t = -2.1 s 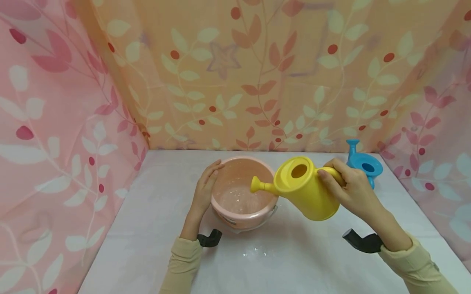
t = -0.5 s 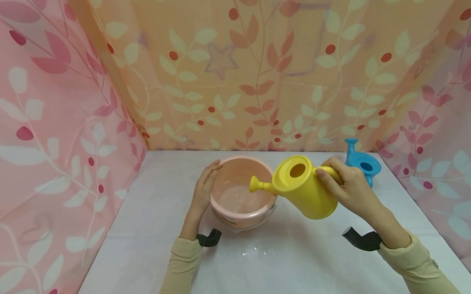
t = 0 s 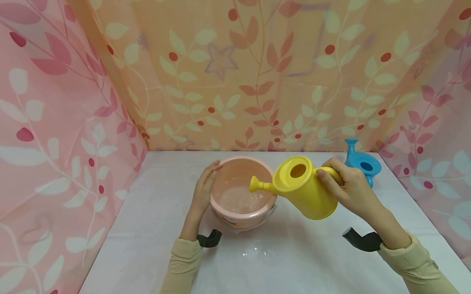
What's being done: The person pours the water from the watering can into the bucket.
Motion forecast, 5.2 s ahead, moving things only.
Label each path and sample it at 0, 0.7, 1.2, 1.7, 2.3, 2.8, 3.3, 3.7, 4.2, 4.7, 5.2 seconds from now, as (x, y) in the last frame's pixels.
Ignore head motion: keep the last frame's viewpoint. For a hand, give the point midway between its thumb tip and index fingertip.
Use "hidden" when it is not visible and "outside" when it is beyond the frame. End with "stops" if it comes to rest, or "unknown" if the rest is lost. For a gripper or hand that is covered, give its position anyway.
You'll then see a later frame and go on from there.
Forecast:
yellow watering can: (306, 189) (308, 189) (307, 188) (305, 186) (303, 185) (302, 184) (301, 184) (299, 184) (297, 183) stops
right hand: (320, 175) (323, 174) (321, 174) (317, 171) (313, 170) (311, 170) (309, 172) (306, 172) (303, 173) (300, 174) (296, 175)

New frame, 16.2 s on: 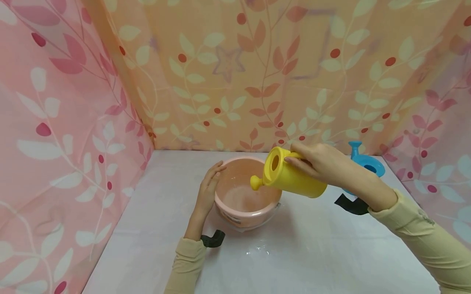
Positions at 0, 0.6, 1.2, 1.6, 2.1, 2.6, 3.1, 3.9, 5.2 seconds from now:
yellow watering can: (294, 173) (298, 173) (298, 173) (298, 173) (299, 173) (303, 174) (307, 176) (312, 181) (315, 191)
right hand: (293, 163) (294, 163) (295, 163) (294, 163) (295, 163) (303, 163) (311, 164) (326, 170) (341, 187)

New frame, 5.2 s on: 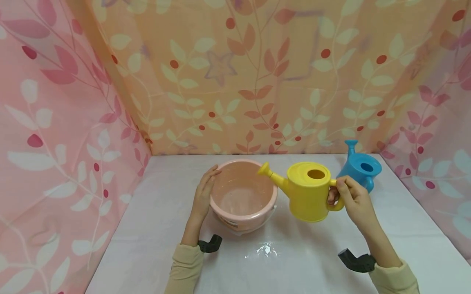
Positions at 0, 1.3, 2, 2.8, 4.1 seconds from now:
yellow watering can: (309, 192) (317, 177) (324, 171) stops

